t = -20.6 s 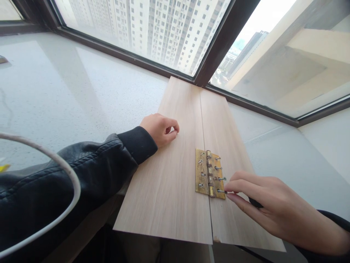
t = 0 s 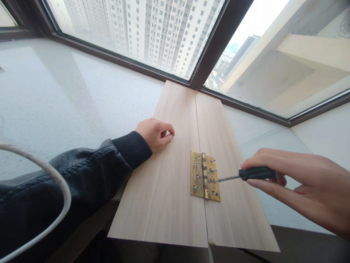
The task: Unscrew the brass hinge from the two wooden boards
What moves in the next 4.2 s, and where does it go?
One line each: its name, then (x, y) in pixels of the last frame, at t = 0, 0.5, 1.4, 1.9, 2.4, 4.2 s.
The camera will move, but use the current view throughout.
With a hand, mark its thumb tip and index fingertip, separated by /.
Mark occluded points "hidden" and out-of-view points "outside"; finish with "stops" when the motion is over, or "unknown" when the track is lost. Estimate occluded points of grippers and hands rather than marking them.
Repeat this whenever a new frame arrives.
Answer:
right hand: (249, 180)/(244, 174) (234, 178)/(262, 183) (246, 187)/(244, 179) (254, 187)/(259, 181) (242, 180)/(263, 187) (258, 188)/(255, 181)

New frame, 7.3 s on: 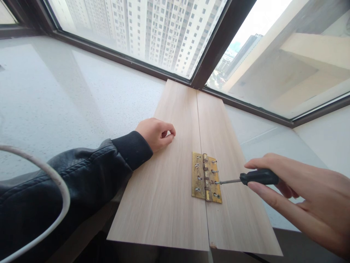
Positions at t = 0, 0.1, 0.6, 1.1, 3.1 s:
right hand: (252, 185)/(247, 172) (254, 188)/(250, 176) (248, 195)/(260, 194) (243, 183)/(261, 182) unknown

